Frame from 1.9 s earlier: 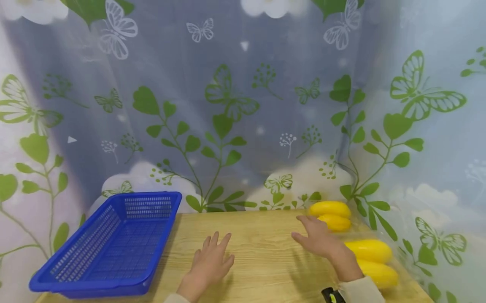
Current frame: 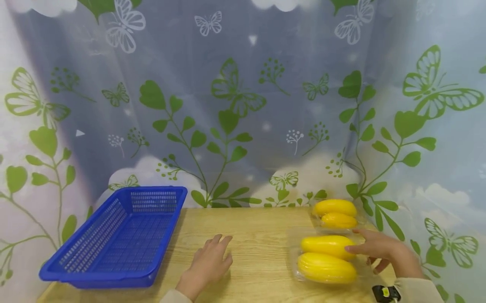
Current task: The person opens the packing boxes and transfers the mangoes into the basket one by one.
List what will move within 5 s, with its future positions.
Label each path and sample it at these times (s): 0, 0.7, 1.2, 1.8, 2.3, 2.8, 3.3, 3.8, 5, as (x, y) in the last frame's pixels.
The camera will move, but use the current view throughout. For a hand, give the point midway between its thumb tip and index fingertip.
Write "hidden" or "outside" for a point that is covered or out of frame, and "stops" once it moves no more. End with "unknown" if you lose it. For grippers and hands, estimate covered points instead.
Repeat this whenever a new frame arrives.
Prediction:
clear plastic clamshell box: (327, 257) (285, 253) (275, 253) (272, 253) (265, 251) (262, 251) (261, 251) (259, 250) (255, 249)
yellow mango: (328, 247) (290, 243) (279, 243) (276, 243) (269, 241) (267, 241) (265, 241) (262, 240) (259, 238)
yellow mango: (327, 268) (285, 264) (274, 263) (272, 264) (264, 262) (261, 262) (259, 262) (257, 261) (253, 259)
left hand: (232, 241) (235, 238) (239, 234) (238, 233) (237, 234) (236, 236) (235, 236) (240, 242) (238, 247)
right hand: (343, 232) (306, 229) (298, 230) (294, 230) (287, 229) (284, 229) (283, 229) (280, 228) (279, 228)

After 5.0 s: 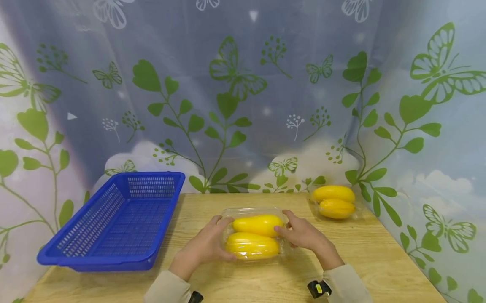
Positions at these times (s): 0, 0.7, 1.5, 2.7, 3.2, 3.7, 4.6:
right hand: (277, 215) (272, 228) (273, 232) (270, 232) (269, 231) (270, 232) (285, 221)

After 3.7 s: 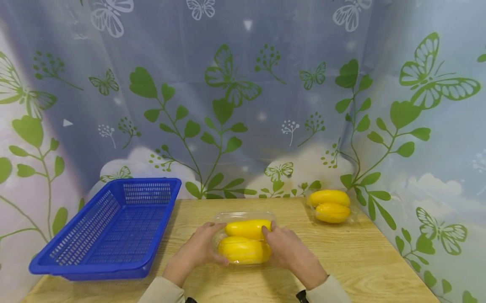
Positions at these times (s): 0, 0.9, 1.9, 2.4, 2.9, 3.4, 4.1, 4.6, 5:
clear plastic clamshell box: (245, 240) hidden (247, 239) (246, 239) (247, 238) (246, 237) (247, 234) (247, 230) (246, 226)
right hand: (266, 236) (281, 225) (277, 227) stops

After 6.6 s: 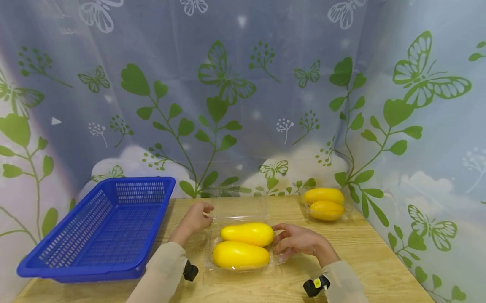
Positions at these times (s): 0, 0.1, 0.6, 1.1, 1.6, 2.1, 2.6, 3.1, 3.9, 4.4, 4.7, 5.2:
left hand: (214, 211) (214, 211) (214, 213) (213, 213) (216, 210) (237, 216) (245, 224) (246, 225) (252, 228) (258, 228) stops

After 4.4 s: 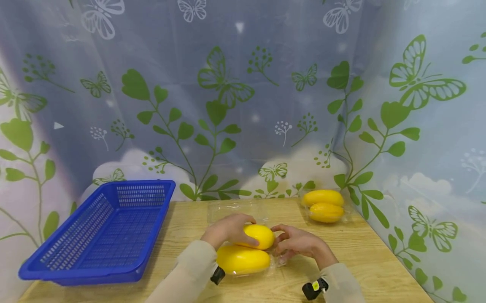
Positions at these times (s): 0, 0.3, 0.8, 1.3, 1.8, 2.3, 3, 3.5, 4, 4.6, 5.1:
yellow mango: (248, 237) (249, 237) (248, 234) (245, 230) (239, 224) (235, 223) (219, 218) (210, 218) (197, 214) (185, 208) (174, 205)
left hand: (257, 230) (259, 230) (259, 228) (257, 222) (250, 214) (246, 209) (230, 207) (223, 205) (211, 200) (198, 193) (188, 190)

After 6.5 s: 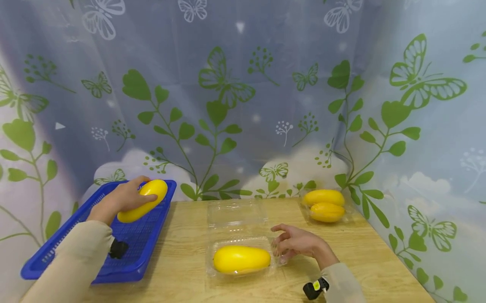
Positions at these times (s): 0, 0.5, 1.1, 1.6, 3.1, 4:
yellow mango: (143, 201) (137, 202) (134, 205) (132, 207) (122, 212) (121, 215)
left hand: (159, 187) (152, 189) (148, 191) (145, 193) (131, 202) (130, 207)

